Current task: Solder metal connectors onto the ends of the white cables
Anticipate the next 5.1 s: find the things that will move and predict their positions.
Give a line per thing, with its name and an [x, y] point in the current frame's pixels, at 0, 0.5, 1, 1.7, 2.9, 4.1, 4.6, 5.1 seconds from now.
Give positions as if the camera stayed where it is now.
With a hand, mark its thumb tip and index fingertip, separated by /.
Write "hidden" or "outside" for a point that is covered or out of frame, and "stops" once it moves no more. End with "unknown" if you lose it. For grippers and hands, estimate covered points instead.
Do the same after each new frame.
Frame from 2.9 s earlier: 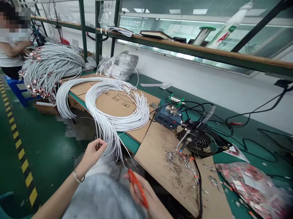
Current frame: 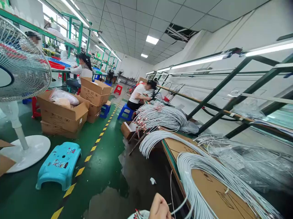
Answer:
length of silvery solder wire: [171, 189] [170, 196] outside outside outside outside outside outside
left hand: [173, 201]/[167, 210] [176, 218]/outside outside outside [176, 201]/[165, 204] outside outside outside/[171, 206]

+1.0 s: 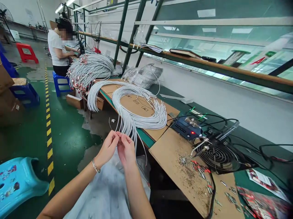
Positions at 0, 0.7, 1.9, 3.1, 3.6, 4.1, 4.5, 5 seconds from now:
length of silvery solder wire: [114, 131] [123, 137] [111, 134] [121, 136] [119, 139] [114, 137] [113, 136] [110, 140]
left hand: [119, 136]/[117, 142] [123, 135]/[125, 138] [108, 125]/[103, 133] [120, 142]/[126, 142] [120, 141]/[125, 139] [114, 140]/[110, 130] [114, 135]/[111, 131] [104, 131]/[104, 133]
right hand: [122, 135]/[119, 136] [124, 136]/[121, 135] [115, 132]/[114, 138] [129, 127]/[126, 127] [118, 131]/[116, 131] [118, 131]/[113, 128] [121, 133]/[118, 128] [114, 139]/[111, 137]

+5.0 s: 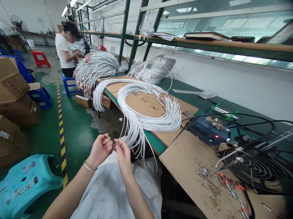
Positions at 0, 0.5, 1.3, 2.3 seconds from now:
left hand: [107, 135]/[106, 137] [111, 138]/[110, 129] [114, 145]/[117, 140] [111, 140]/[114, 145]
right hand: [116, 144]/[114, 140] [113, 146]/[112, 138] [114, 146]/[111, 143] [110, 146]/[109, 141]

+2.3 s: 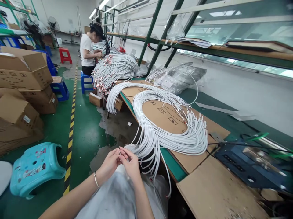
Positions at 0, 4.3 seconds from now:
length of silvery solder wire: [120, 153] [252, 157]
left hand: [122, 149]/[124, 155] [260, 156]/[247, 156]
right hand: [119, 154]/[118, 148] [263, 200]/[213, 162]

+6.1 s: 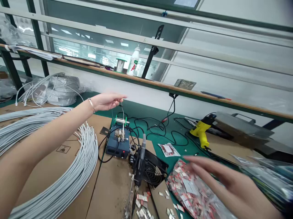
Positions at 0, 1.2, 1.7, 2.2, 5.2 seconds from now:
length of silvery solder wire: [122, 109] [126, 107] [123, 109] [123, 108] [127, 103]
left hand: [124, 97]/[127, 98] [127, 114]/[125, 117] [125, 119]/[122, 121] [125, 120]/[122, 122] [124, 129]/[120, 131]
right hand: [192, 171]/[183, 162] [123, 121]/[123, 124] [135, 124]/[135, 127] [126, 142]/[130, 139] [124, 144]/[123, 136]

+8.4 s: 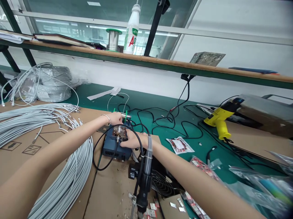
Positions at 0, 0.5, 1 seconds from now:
left hand: [124, 125]/[119, 126] [125, 125]/[118, 125] [128, 113]/[123, 116]

